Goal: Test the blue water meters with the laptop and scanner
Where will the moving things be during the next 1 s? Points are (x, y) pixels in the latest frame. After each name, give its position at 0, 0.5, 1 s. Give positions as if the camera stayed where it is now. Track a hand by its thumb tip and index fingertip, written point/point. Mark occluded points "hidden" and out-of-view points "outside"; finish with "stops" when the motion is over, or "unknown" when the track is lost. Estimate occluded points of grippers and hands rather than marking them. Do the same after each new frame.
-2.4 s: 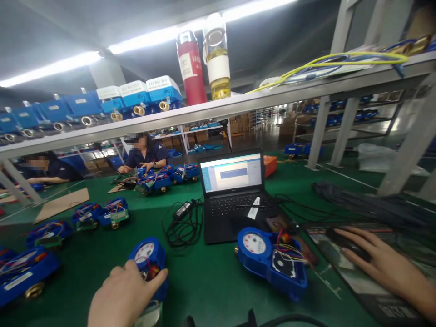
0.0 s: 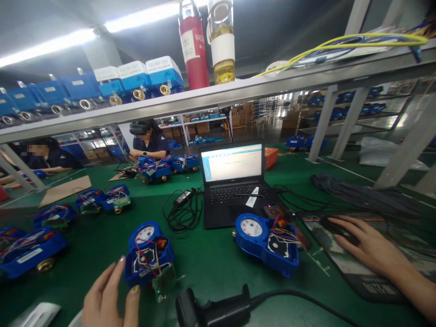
blue water meter with exposed wires: (266, 242) (266, 242) (275, 273)
left hand: (131, 290)/(121, 260) (151, 305)/(150, 273) (154, 304)/(153, 275)
right hand: (335, 234)/(328, 220) (280, 296)/(265, 265) (277, 270)/(269, 238)

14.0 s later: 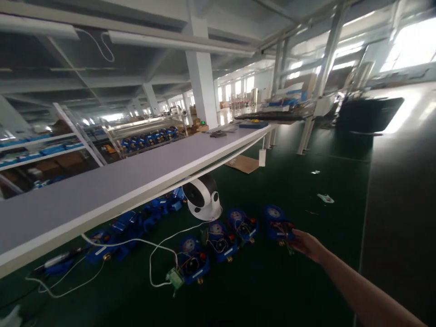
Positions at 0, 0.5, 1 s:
blue water meter with exposed wires: (278, 226) (267, 189) (267, 189)
right hand: (290, 230)/(287, 232) (270, 209)/(269, 212) (307, 229)/(308, 236)

